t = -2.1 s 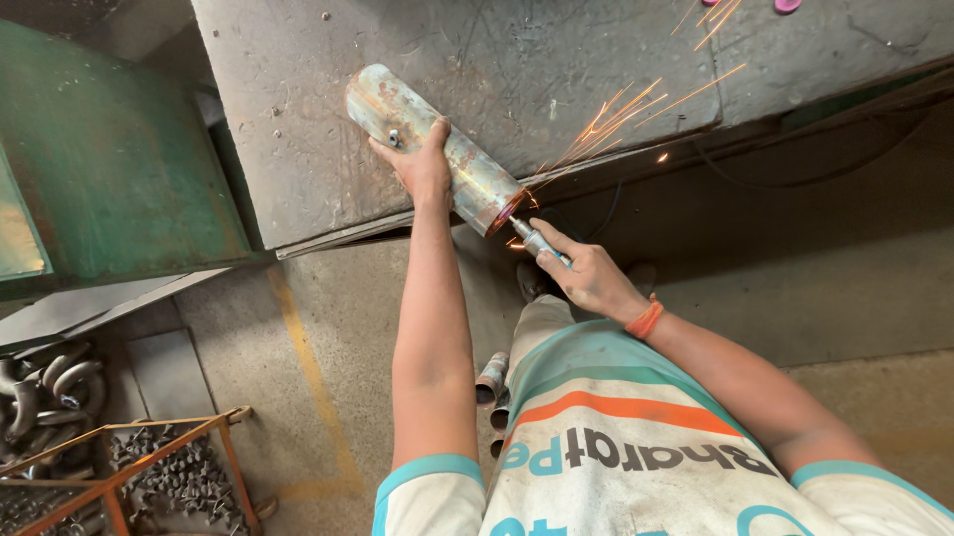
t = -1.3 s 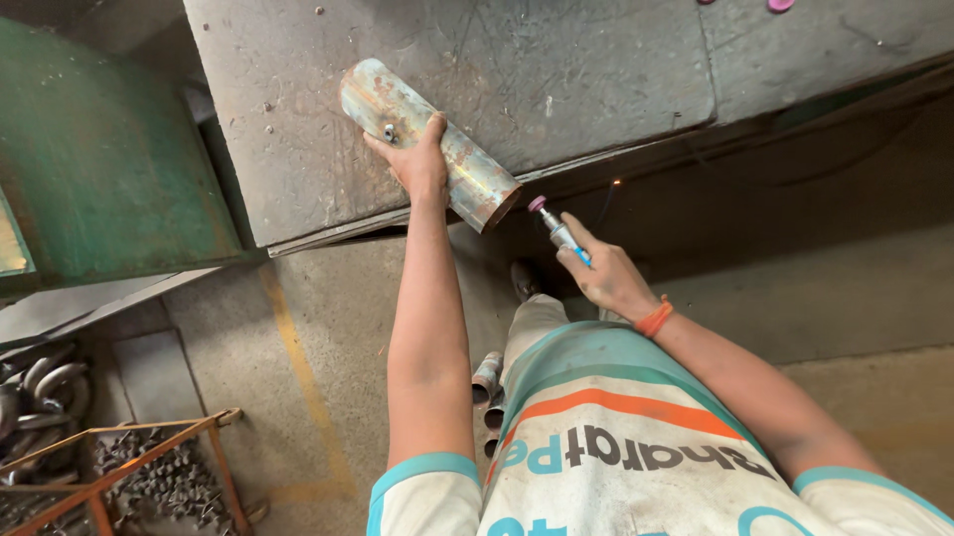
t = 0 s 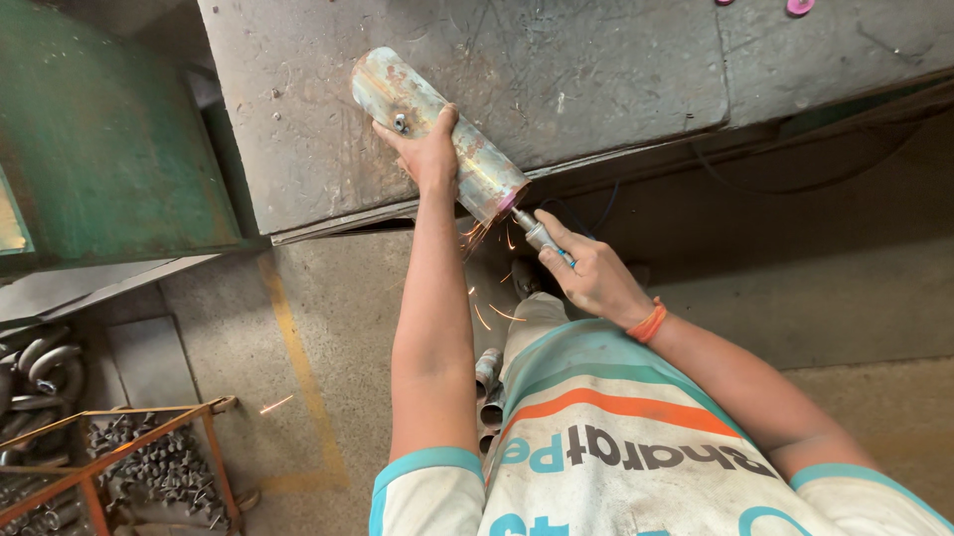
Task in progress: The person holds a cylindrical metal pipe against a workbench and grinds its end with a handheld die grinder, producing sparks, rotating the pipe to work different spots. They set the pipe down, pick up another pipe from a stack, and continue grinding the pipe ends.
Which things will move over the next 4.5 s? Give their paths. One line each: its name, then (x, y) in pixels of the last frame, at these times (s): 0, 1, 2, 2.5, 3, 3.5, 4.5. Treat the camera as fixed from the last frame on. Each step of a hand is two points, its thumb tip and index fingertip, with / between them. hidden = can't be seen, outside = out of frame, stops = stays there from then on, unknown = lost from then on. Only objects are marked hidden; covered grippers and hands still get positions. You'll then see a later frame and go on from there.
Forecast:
pale grey metal pipe with a stud: (440, 136) (437, 140) (436, 140) (436, 138) (439, 138) (447, 139) (454, 151)
die grinder with pink stone: (541, 238) (539, 245) (563, 218) (527, 247) (629, 86) (648, 61) (648, 61)
left hand: (455, 112)/(369, 125) (450, 117)/(368, 128) (449, 116)/(368, 126) (451, 116)/(365, 126) (454, 115)/(368, 125) (464, 114)/(376, 126) (472, 124)/(381, 133)
right hand: (544, 254)/(540, 208) (542, 258)/(540, 227) (566, 233)/(568, 196) (538, 270)/(532, 227) (623, 117)/(646, 75) (538, 237)/(527, 205) (559, 245)/(552, 214)

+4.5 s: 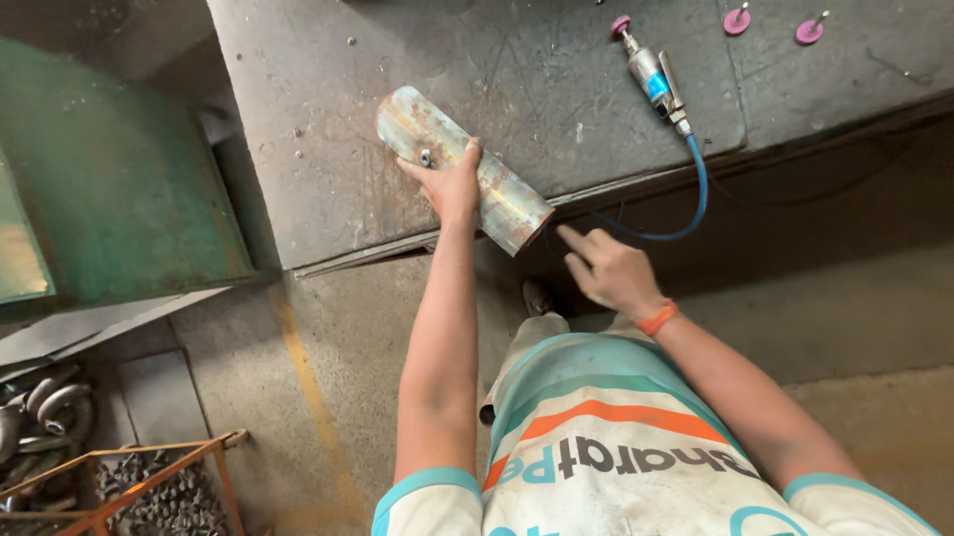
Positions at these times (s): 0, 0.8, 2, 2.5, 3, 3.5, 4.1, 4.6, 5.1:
pale grey metal pipe with a stud: (464, 170) (426, 165) (450, 176) stops
die grinder with pink stone: (651, 79) (636, 126) (578, 261) (585, 263) (573, 261) (575, 254) (561, 262) (552, 274) (544, 283)
left hand: (480, 143)/(392, 157) (415, 141)/(342, 136) (458, 151)/(367, 154) stops
right hand: (571, 256)/(563, 225) (623, 151)/(637, 134) (573, 283)/(583, 231) (577, 285)/(592, 245) (577, 281)/(574, 241) (573, 276)/(566, 238) (565, 280)/(559, 242) (556, 287)/(548, 249) (550, 296)/(542, 258)

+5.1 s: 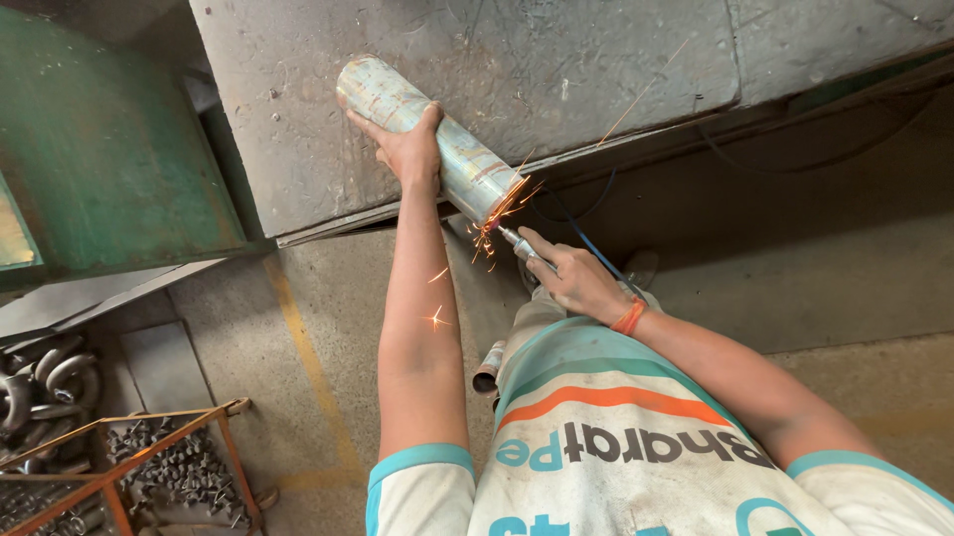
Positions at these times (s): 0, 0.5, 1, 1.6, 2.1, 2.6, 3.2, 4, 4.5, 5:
die grinder with pink stone: (526, 250) (524, 247) (530, 240) (545, 224) (543, 234) (566, 215) (542, 230) (514, 259) (526, 252) (547, 227)
right hand: (531, 263)/(525, 225) (528, 261)/(521, 222) (536, 252)/(529, 214) (550, 237)/(546, 200) (549, 242)/(545, 213) (570, 226)/(571, 191) (547, 242)/(541, 200) (526, 274)/(513, 234) (532, 262)/(523, 227) (550, 236)/(549, 206)

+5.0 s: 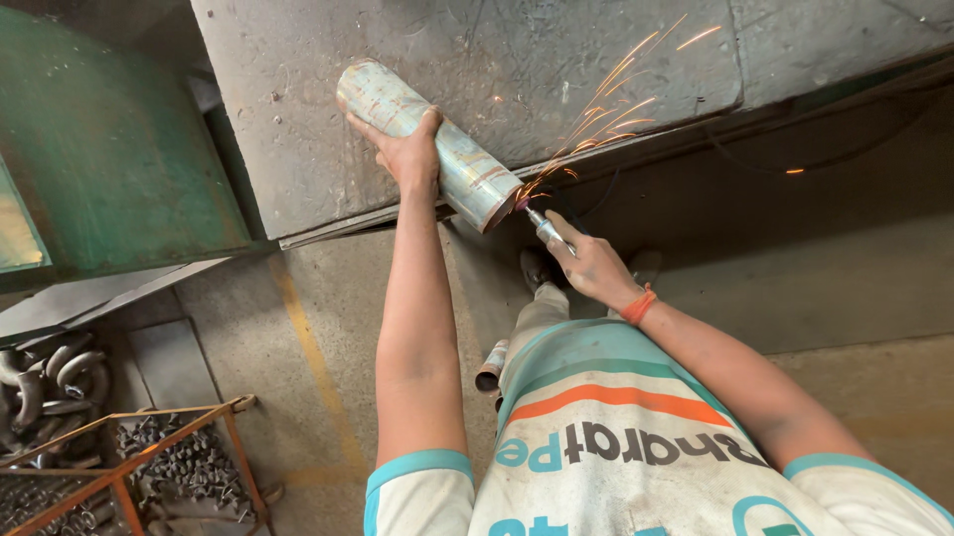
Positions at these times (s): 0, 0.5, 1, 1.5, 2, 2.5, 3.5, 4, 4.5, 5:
pale grey metal pipe with a stud: (429, 144) (430, 146) (430, 144) (430, 142) (413, 147) (401, 267) (460, 436) (459, 450) (467, 421) (467, 421)
die grinder with pink stone: (549, 231) (558, 216) (555, 217) (514, 258) (679, 189) hidden hidden hidden (551, 62) (655, 19)
left hand: (438, 116)/(341, 120) (437, 116)/(340, 118) (436, 113)/(339, 116) (438, 114)/(342, 115) (507, 203)/(442, 151) (483, 327)/(426, 294) (493, 435)/(495, 429) (484, 454)/(488, 448) (492, 329)/(486, 324) (487, 24)/outside
right hand: (551, 240)/(550, 209) (563, 229)/(562, 197) (561, 233)/(559, 194) (529, 279)/(517, 238) (672, 208)/(688, 158) (601, 151)/(598, 126) (678, 80)/(689, 86) (632, 65)/(640, 81) (549, 86)/(553, 47) (639, 39)/outside

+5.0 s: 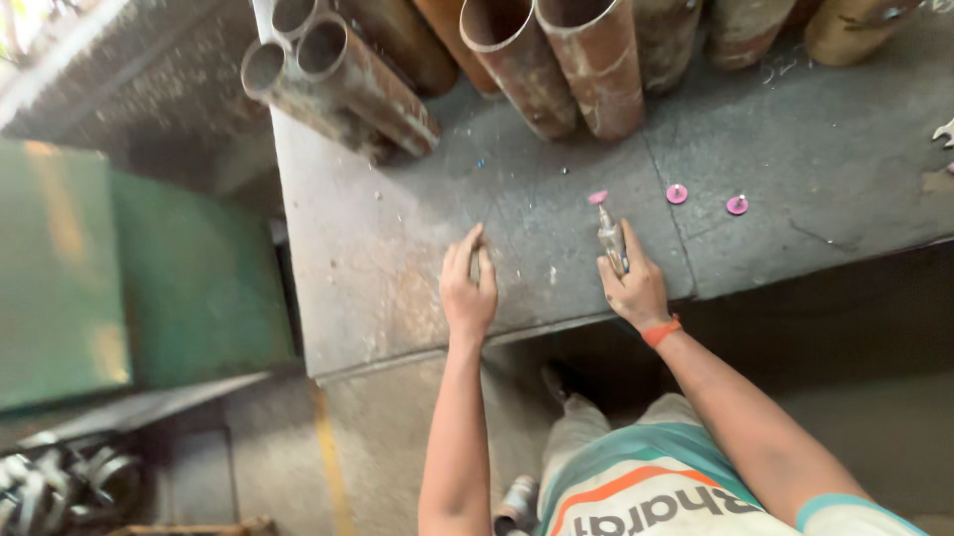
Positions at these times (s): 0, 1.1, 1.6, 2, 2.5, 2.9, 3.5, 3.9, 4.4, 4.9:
die grinder with pink stone: (611, 241) (625, 243) (626, 240) (629, 242) (624, 239) (619, 237) (622, 240) (627, 241) (639, 241) (640, 243)
brown rusty pipe with white streaks: (522, 67) (534, 152) (539, 168) (547, 171) (517, 68) (522, 132) stops
orange rusty pipe: (456, 40) (456, 40) (456, 40) (456, 40) (456, 40) (456, 40) (428, 53) (435, 147) (453, 227) (438, 224)
left hand: (479, 251)/(476, 226) (510, 224)/(520, 207) (515, 247)/(524, 233) (520, 247)/(528, 234) (487, 120)/(505, 79) (458, 64)/(448, 7) (440, 103)/(438, 85) (454, 222)/(456, 207) (461, 311)/(467, 299) (457, 298)/(461, 288)
right hand: (600, 254)/(626, 212) (614, 260)/(644, 226) (615, 260)/(645, 227) (618, 259)/(647, 226) (615, 255)/(643, 222) (608, 251)/(637, 215) (610, 253)/(639, 220) (619, 258)/(645, 227) (631, 262)/(650, 229) (631, 262)/(650, 228)

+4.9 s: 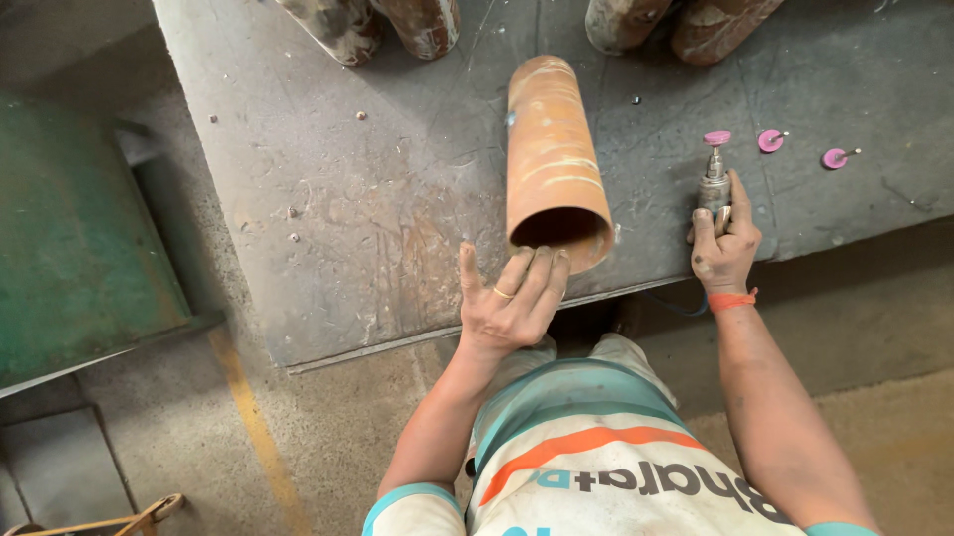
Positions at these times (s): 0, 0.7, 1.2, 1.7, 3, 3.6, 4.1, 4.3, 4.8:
die grinder with pink stone: (714, 189) (714, 192) (710, 190) (707, 195) (708, 198) (684, 207) (655, 340) (656, 342) (633, 372)
orange rusty pipe: (555, 164) (493, 161) (410, 175) (417, 156) (451, 231) (464, 247) (484, 281) (497, 296) (497, 293)
left hand: (547, 266)/(559, 253) (544, 252)/(529, 247) (362, 269)/(354, 256) (421, 213)/(397, 123) (469, 271)/(488, 252) (453, 210)/(363, 195) (464, 235)/(366, 242) (475, 245)/(375, 258) (478, 238)/(376, 255)
right hand: (701, 210)/(729, 172) (701, 210)/(729, 174) (698, 211)/(727, 174) (696, 215)/(724, 183) (697, 221)/(722, 191) (686, 226)/(686, 199) (666, 345)/(641, 325) (663, 361)/(642, 335) (636, 395)/(639, 345)

